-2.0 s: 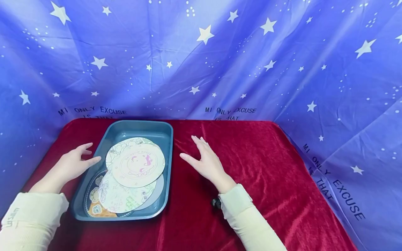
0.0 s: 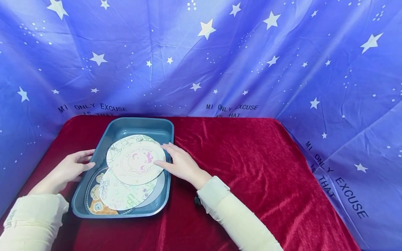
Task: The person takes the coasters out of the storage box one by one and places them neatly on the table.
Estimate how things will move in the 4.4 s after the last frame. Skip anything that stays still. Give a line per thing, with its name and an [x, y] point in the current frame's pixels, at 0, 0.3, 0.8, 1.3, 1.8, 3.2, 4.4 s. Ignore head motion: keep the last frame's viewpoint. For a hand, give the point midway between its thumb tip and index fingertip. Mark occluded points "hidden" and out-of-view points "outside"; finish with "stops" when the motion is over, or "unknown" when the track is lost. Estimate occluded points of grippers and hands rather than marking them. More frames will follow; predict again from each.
right hand: [163, 154] [158, 154] [152, 155] [155, 154] [156, 158] [153, 150] [156, 146]

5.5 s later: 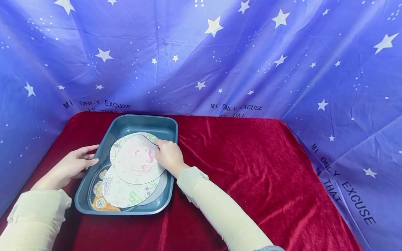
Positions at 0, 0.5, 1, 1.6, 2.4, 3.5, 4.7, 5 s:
round white coaster with pink drawing: [140, 160] [140, 159] [142, 159] [146, 156] [157, 151] [167, 147] [181, 148] [180, 148]
right hand: [160, 145] [160, 142] [163, 142] [169, 142] [181, 141] [192, 143] [206, 147] [205, 147]

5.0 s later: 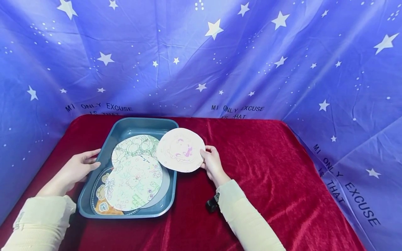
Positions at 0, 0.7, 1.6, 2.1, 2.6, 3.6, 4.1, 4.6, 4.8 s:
round white coaster with pink drawing: [181, 150] [182, 149] [191, 144] [200, 140] [206, 140] [204, 142] stops
right hand: [206, 149] [205, 150] [213, 146] [221, 145] [226, 146] [223, 148] stops

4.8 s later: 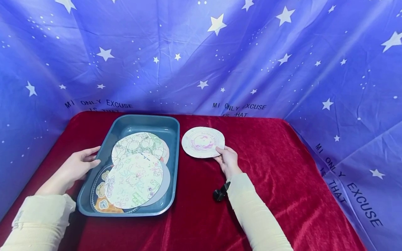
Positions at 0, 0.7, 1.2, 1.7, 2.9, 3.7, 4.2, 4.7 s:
right hand: [222, 147] [222, 148] [215, 145] [194, 148] [159, 153] [154, 161] [159, 167] [160, 168]

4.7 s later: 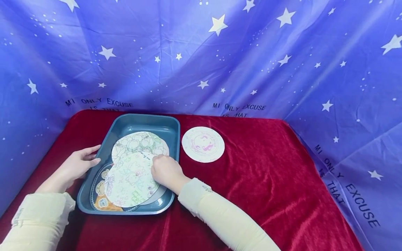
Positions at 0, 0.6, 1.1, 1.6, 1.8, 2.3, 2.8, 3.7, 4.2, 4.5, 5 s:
round white coaster with green and purple floral pattern: [133, 179] [133, 180] [133, 180] [134, 179] [134, 179] [134, 179] [134, 176] [137, 165] [139, 159] [144, 154] [154, 148]
right hand: [160, 167] [160, 169] [159, 161] [157, 166] [157, 166] [154, 162] [155, 158] [160, 152] [164, 148] [171, 146] [181, 143]

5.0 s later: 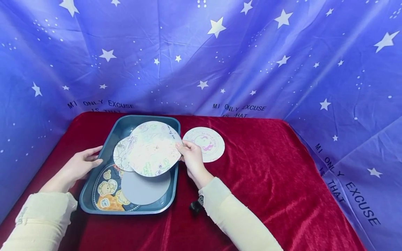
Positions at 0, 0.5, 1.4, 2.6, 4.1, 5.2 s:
round white coaster with green and purple floral pattern: [155, 149] [162, 144] [176, 137] [206, 131] [235, 129] [246, 131]
right hand: [181, 143] [188, 141] [202, 136] [232, 135] [257, 138] [266, 142]

